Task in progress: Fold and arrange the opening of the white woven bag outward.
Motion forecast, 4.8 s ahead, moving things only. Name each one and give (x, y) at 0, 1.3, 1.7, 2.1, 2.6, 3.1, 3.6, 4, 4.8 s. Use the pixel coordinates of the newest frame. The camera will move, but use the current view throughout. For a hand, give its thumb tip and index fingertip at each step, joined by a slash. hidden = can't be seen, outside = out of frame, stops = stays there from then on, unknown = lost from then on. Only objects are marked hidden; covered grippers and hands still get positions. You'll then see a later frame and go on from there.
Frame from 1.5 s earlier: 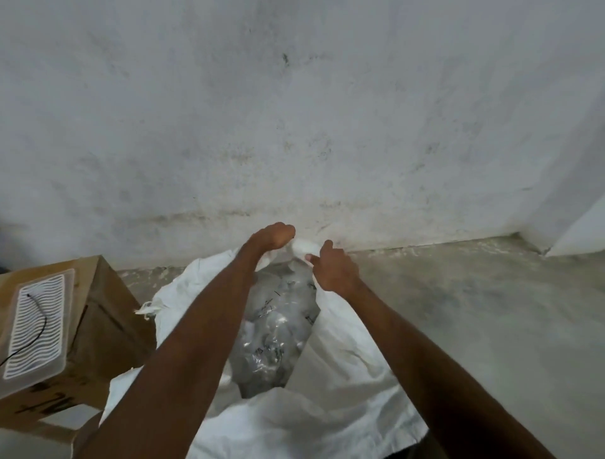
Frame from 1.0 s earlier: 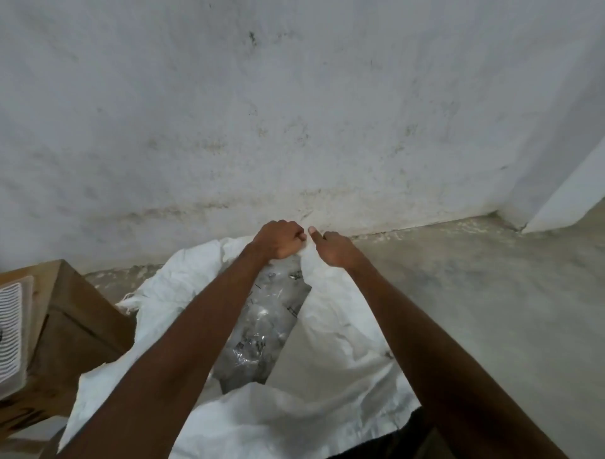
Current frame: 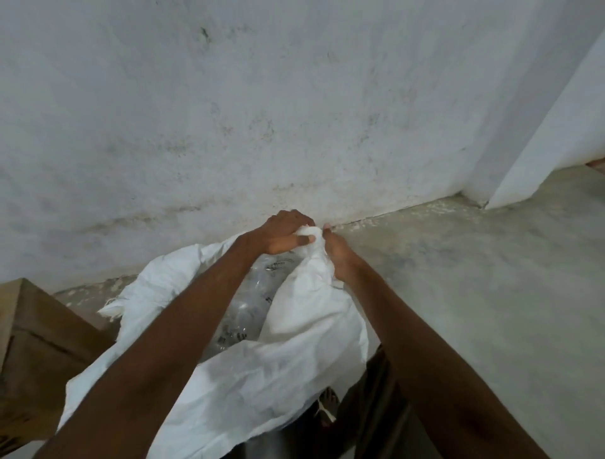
white woven bag: (251, 350) (228, 374) (227, 382) (222, 379) (223, 373) (217, 378) (230, 370) (224, 375) (224, 379)
left hand: (314, 235)/(312, 231) (243, 281)/(244, 265) (262, 295)/(251, 253) (246, 294)/(251, 305) (227, 332)/(227, 293) (238, 329)/(252, 333) (227, 362)/(214, 344) (204, 357)/(212, 355) (159, 383)/(162, 366)
right hand: (320, 226)/(316, 237) (300, 254)/(304, 206) (292, 283)/(291, 269) (278, 326)/(257, 285) (305, 302)/(286, 283) (251, 356)/(256, 331) (277, 338)/(270, 335) (218, 371)/(226, 336) (179, 394)/(196, 338)

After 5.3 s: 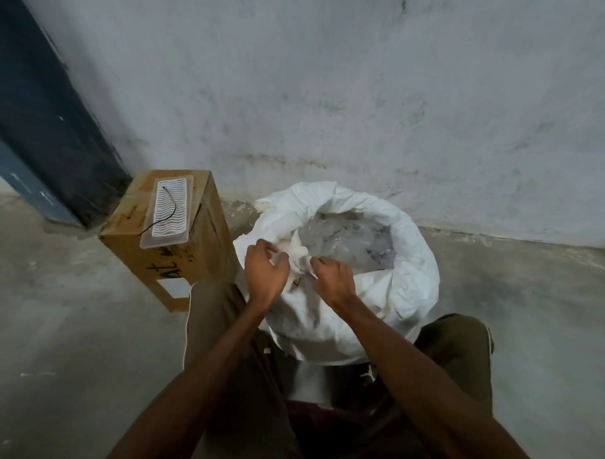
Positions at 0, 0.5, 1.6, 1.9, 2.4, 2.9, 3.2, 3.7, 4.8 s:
left hand: (288, 256)/(281, 253) (285, 260)/(289, 259) (246, 252)/(257, 256) (260, 256)/(272, 257) (271, 249)/(269, 230) (257, 248)/(257, 244) unknown
right hand: (319, 291)/(318, 278) (295, 279)/(309, 262) (271, 283)/(284, 278) (287, 256)/(265, 231) (260, 222)/(260, 225) (308, 231)/(280, 200) (294, 224)/(294, 213) (294, 227)/(284, 205) (320, 217)/(324, 207)

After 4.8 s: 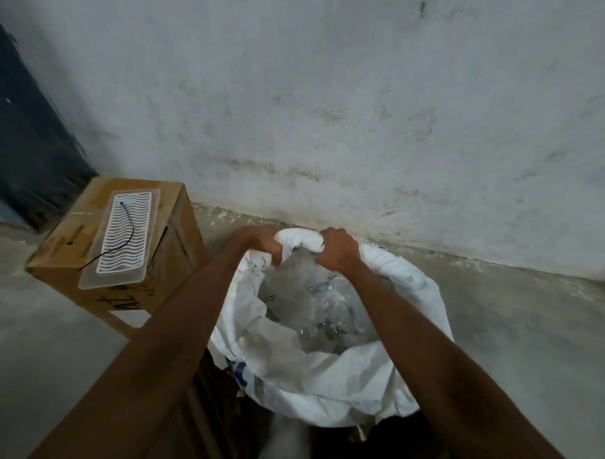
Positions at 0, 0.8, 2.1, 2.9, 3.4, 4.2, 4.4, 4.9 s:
white woven bag: (329, 329) (325, 325) (320, 328) (320, 329) (326, 328) (327, 355) (321, 362) (325, 356)
left hand: (278, 266)/(276, 241) (306, 267)/(309, 225) (368, 265)/(365, 252) (380, 283)/(381, 270) (447, 346)/(422, 297) (411, 383)/(416, 347) (363, 411)/(379, 349) (356, 394)/(376, 379)
right hand: (315, 257)/(321, 243) (341, 254)/(347, 246) (365, 283)/(380, 258) (394, 311)/(431, 288) (432, 301)/(421, 302) (406, 334)/(395, 336) (427, 367)/(415, 354) (387, 367)/(384, 370)

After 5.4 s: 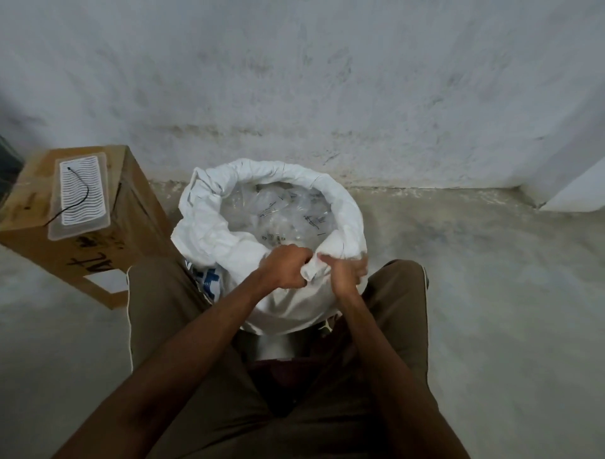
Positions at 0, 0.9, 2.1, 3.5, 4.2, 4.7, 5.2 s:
white woven bag: (272, 248) (276, 245) (277, 242) (280, 235) (279, 236) (278, 234) (271, 240)
left hand: (306, 281)/(304, 268) (276, 270)/(281, 278) (236, 282)/(246, 261) (196, 236)/(211, 234) (198, 238)/(200, 238) (201, 211)/(191, 212) (183, 205)/(191, 222)
right hand: (318, 255)/(352, 255) (292, 290)/(288, 254) (283, 302)/(274, 286) (208, 285)/(227, 258) (199, 267)/(216, 260) (199, 273)/(206, 265) (215, 219)/(203, 193)

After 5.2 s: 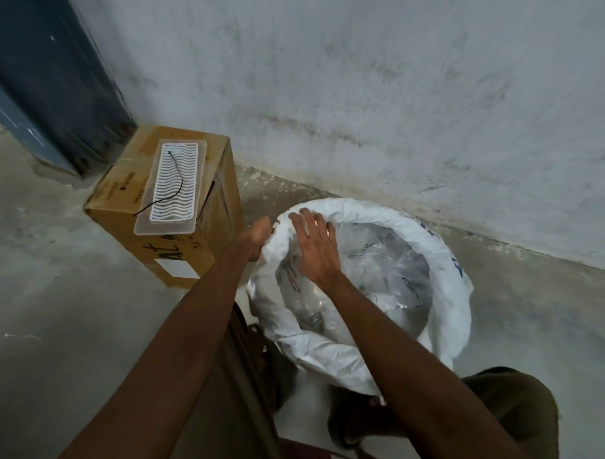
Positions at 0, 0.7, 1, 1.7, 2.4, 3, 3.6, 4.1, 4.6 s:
white woven bag: (359, 295) (363, 293) (359, 291) (362, 293) (358, 292) (356, 291) (353, 293) (364, 289) (366, 307)
left hand: (272, 221)/(275, 244) (294, 232)/(292, 231) (291, 247)/(285, 246) (315, 226)/(309, 218) (345, 230)/(341, 201) (380, 225)/(370, 211) (422, 227)/(407, 223) (451, 360)/(435, 316) (438, 372)/(436, 327)
right hand: (302, 249)/(297, 216) (309, 238)/(302, 223) (309, 230)/(307, 205) (333, 220)/(337, 204) (368, 224)/(374, 218) (406, 245)/(425, 235) (431, 274)/(453, 271) (456, 260)/(452, 266) (468, 332)/(435, 334)

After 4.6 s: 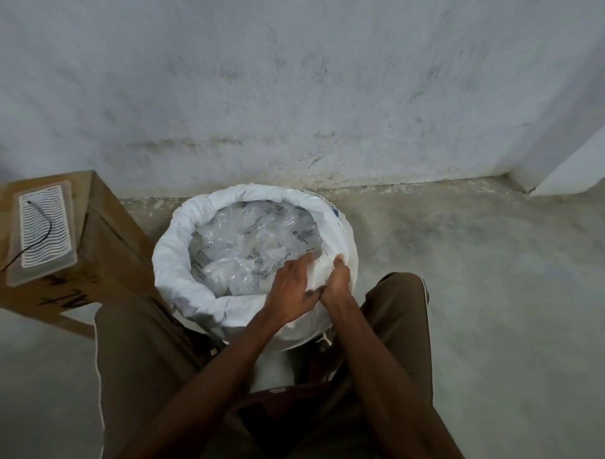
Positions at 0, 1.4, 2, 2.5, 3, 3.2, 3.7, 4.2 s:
left hand: (322, 289)/(311, 258) (285, 321)/(301, 298) (272, 327)/(286, 324) (267, 334)/(283, 320) (239, 325)/(246, 312) (229, 335)/(248, 329) (229, 327)/(235, 320) (239, 331)/(243, 314)
right hand: (336, 251)/(320, 265) (311, 310)/(304, 292) (295, 328)/(288, 305) (291, 324)/(284, 306) (267, 334)/(272, 304) (264, 332)/(266, 314) (262, 338)/(258, 313) (248, 332)/(257, 318)

